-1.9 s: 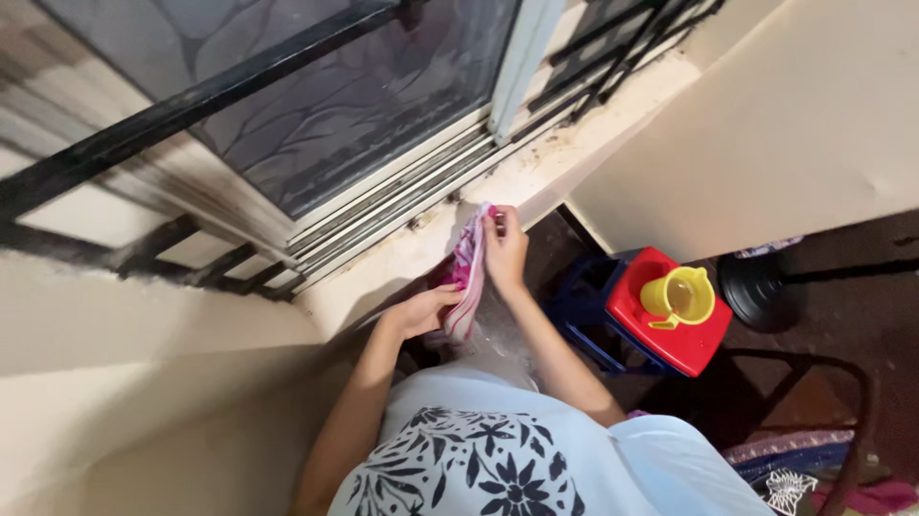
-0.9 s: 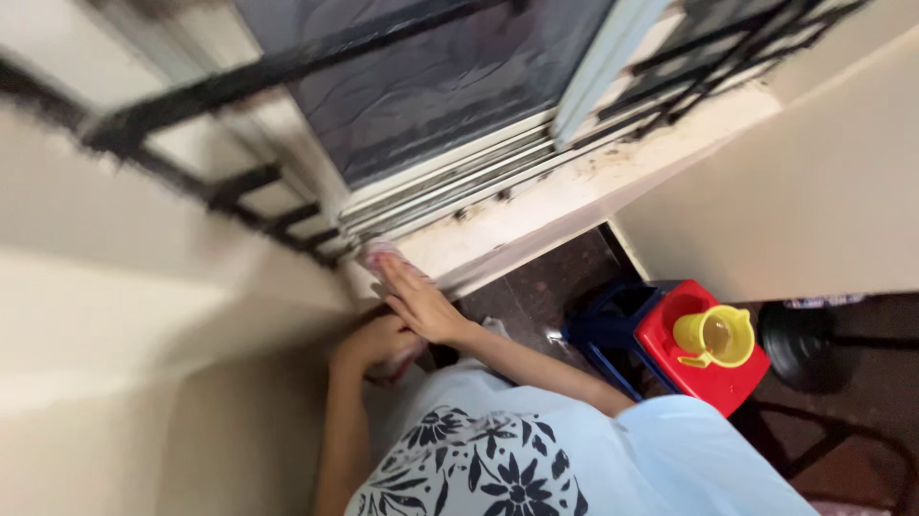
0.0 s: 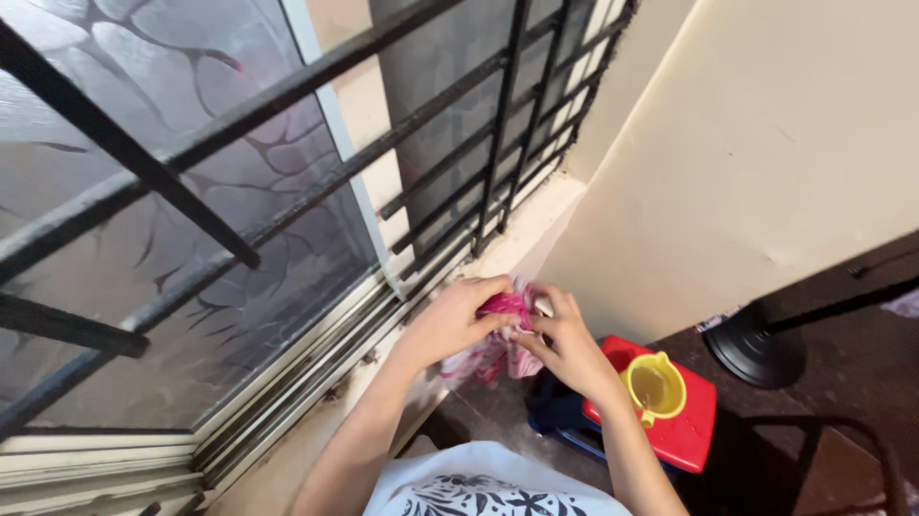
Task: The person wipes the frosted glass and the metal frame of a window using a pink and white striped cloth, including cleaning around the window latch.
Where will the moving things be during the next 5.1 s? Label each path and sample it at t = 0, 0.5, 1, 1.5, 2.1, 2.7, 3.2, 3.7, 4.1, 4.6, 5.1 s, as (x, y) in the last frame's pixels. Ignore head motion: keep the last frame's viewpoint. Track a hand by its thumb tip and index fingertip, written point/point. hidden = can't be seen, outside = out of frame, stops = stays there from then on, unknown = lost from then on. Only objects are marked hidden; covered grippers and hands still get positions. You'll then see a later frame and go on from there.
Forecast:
pink and white striped cloth: (498, 333) (535, 307) (513, 319) (538, 318) (533, 300) (499, 297) (491, 297) (482, 306) (481, 306) (446, 294) (359, 301)
cream-framed sliding window panel with latch: (462, 122) (462, 122) (509, 50) (484, 41) (441, 60) (368, 109) (279, 140) (205, 174) (181, 197) (154, 201) (124, 197)
left hand: (514, 321)/(512, 297) (440, 136)/(394, 107) (433, 120)/(397, 113) (401, 148)/(387, 139) (351, 188)/(324, 175) (264, 233)/(245, 227) (171, 279)/(175, 275) (81, 336)/(18, 338) (54, 345)/(4, 338) (47, 339)/outside (105, 353)/outside
right hand: (517, 341)/(520, 323) (577, 278)/(555, 271) (563, 300)/(545, 293) (585, 295)/(567, 282) (590, 269)/(573, 257) (551, 258)/(533, 253) (543, 262)/(526, 258) (532, 268)/(513, 261) (533, 270)/(517, 269) (463, 270)/(457, 247) (352, 313)/(352, 287)

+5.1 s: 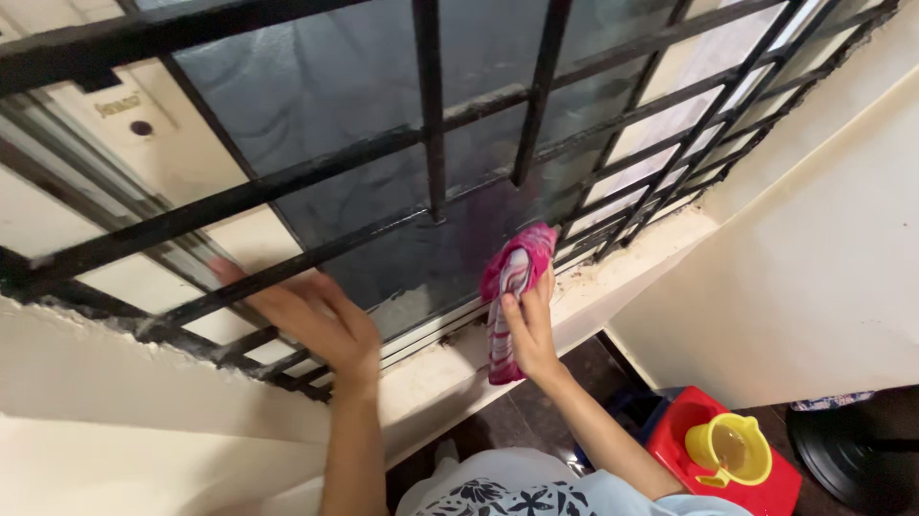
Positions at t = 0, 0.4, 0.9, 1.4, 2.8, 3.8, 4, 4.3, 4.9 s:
pink and white striped cloth: (513, 291) (435, 309) (487, 295) (484, 300) (521, 306) (711, 249) (755, 226) (783, 216) (811, 184)
cream-framed sliding window panel with latch: (416, 151) (414, 148) (414, 148) (414, 148) (464, 122) (666, 51) (716, 22) outside outside
left hand: (321, 285)/(241, 281) (406, 329)/(369, 305) (365, 322)/(359, 303) (359, 320)/(357, 298) (407, 325)/(320, 336) (575, 256)/(545, 234) (613, 239)/(585, 212) (653, 218)/(634, 184) (661, 192)/(624, 165)
right hand: (505, 300)/(507, 276) (405, 340)/(402, 330) (462, 258)/(464, 241) (467, 274)/(476, 246) (532, 284)/(543, 259) (718, 236)/(751, 214) (756, 220)/(776, 205) (791, 201)/(848, 189) (827, 169)/(861, 150)

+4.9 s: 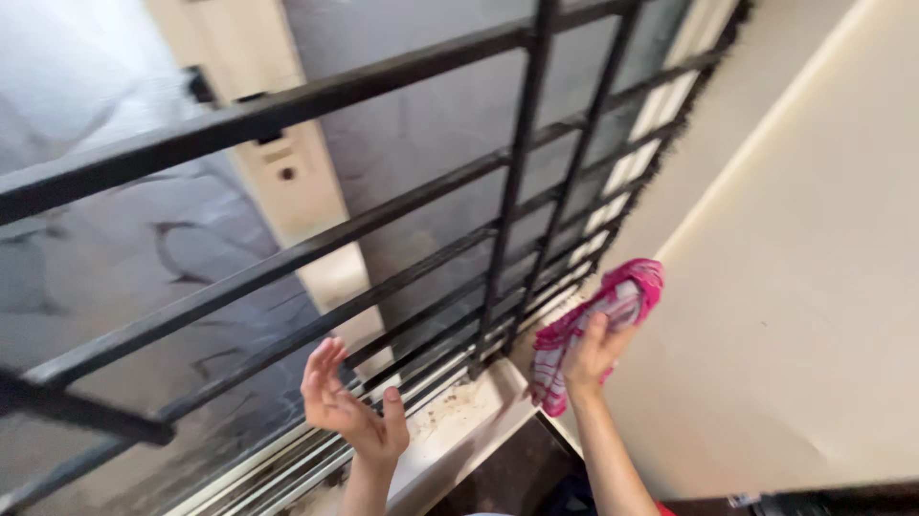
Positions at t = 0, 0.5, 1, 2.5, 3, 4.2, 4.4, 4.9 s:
pink and white striped cloth: (592, 327) (512, 292) (430, 309) (299, 319) (309, 325) (322, 332) (343, 310) (344, 306)
cream-framed sliding window panel with latch: (452, 179) (484, 158) (459, 132) (444, 159) (444, 172) (462, 153) (479, 144) (462, 139)
left hand: (387, 382)/(317, 369) (336, 314)/(314, 297) (348, 313)/(310, 285) (328, 330)/(284, 275) (325, 334)/(295, 287) (325, 334)/(291, 275) (329, 327)/(297, 275) (326, 325)/(289, 266)
right hand: (601, 312)/(631, 289) (518, 240)/(531, 259) (383, 206)/(342, 201) (291, 162)/(186, 134) (305, 113)/(203, 91) (318, 145)/(234, 127) (351, 102)/(253, 65) (323, 68)/(263, 58)

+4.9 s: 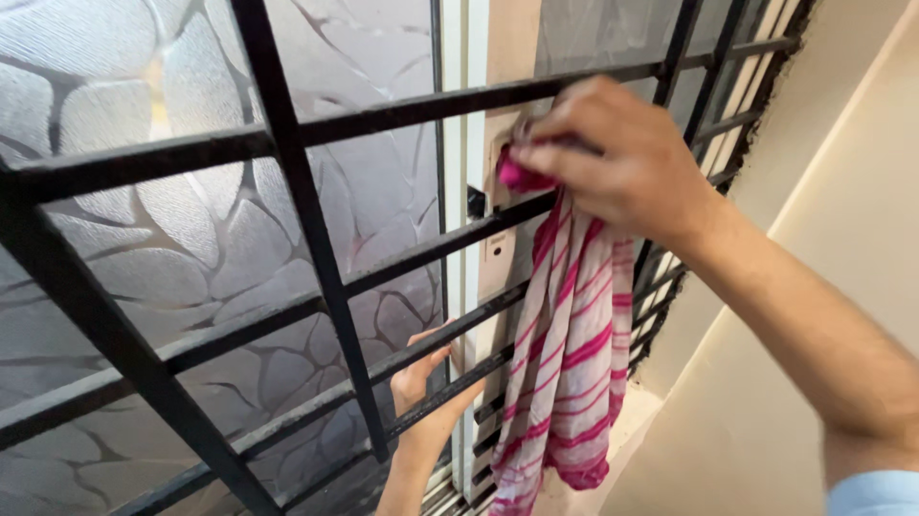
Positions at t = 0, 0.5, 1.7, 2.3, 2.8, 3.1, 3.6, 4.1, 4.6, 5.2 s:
pink and white striped cloth: (567, 315) (577, 348) (579, 344) (540, 380) (535, 382) (535, 397) (534, 400) (565, 401) (619, 394) (708, 415)
cream-framed sliding window panel with latch: (596, 201) (598, 182) (581, 207) (569, 212) (564, 215) (565, 217) (567, 219) (562, 228) (585, 233) (585, 233)
left hand: (482, 368)/(452, 319) (503, 355)/(455, 317) (499, 367)/(463, 352) (495, 369)/(460, 352) (479, 373)/(458, 357) (491, 374)/(462, 355) (497, 377)/(461, 356) (497, 372)/(458, 350) (582, 418)/(562, 389) (661, 338)/(691, 314)
right hand: (545, 156)/(522, 152) (596, 237)/(608, 203) (539, 222)/(497, 206) (519, 277)/(525, 245) (515, 298)/(512, 266) (521, 311)/(502, 287) (523, 325)/(489, 296) (621, 302)/(612, 285) (693, 335)/(650, 329) (768, 413)/(739, 356)

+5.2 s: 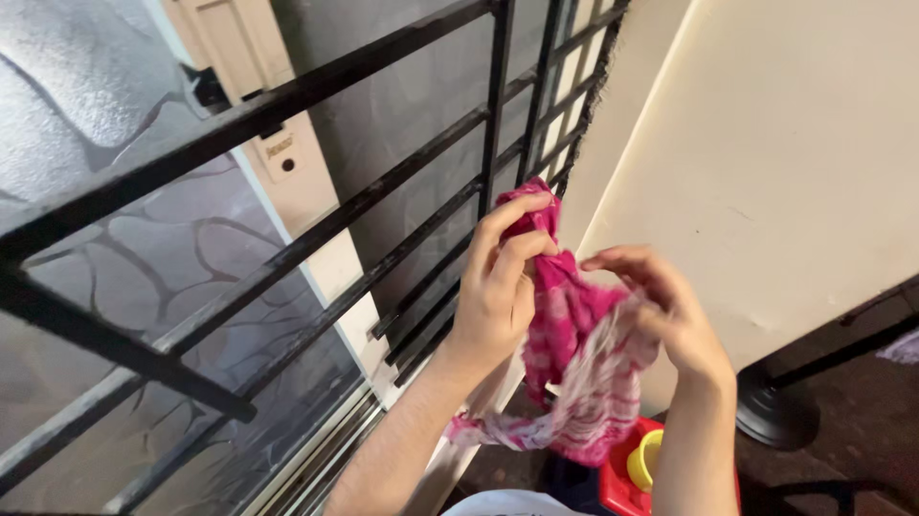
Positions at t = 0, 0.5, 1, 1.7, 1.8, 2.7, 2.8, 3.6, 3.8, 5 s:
pink and white striped cloth: (572, 337) (467, 362) (433, 305) (404, 323) (401, 326) (431, 252) (421, 249) (489, 233) (481, 280) (434, 327)
left hand: (521, 265)/(548, 237) (448, 288)/(439, 264) (420, 368)/(411, 333) (374, 390)/(355, 356) (364, 397)/(336, 354) (457, 338)/(440, 320) (456, 333)/(439, 311) (489, 316)/(471, 293) (495, 336)/(482, 306) (455, 373)/(450, 344)
right hand: (633, 321)/(612, 266) (511, 292)/(500, 264) (369, 336)/(379, 281) (301, 329)/(331, 283) (296, 328)/(325, 283) (408, 231)/(393, 219) (397, 241)/(378, 223) (453, 213)/(443, 194) (461, 247)/(453, 227) (400, 351)/(371, 314)

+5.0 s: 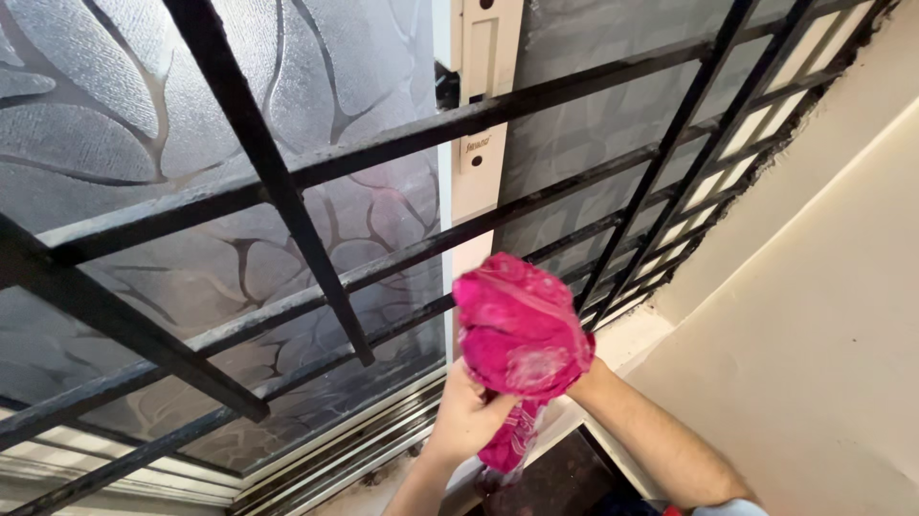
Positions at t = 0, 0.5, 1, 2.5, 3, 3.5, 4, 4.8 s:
pink and white striped cloth: (517, 337) (503, 336) (533, 314) (436, 396) (399, 400) (399, 404) (375, 402) (462, 397)
left hand: (527, 387)/(529, 358) (526, 398)/(523, 362) (541, 390)/(535, 366) (389, 438)/(385, 400) (349, 430)/(348, 401) (352, 435)/(349, 410) (334, 429)/(331, 413) (411, 450)/(412, 426)
right hand: (480, 351)/(462, 310) (482, 321)/(470, 287) (479, 286)/(484, 263) (396, 376)/(405, 344) (352, 381)/(360, 351) (355, 390)/(363, 358) (320, 401)/(328, 368) (436, 369)/(444, 342)

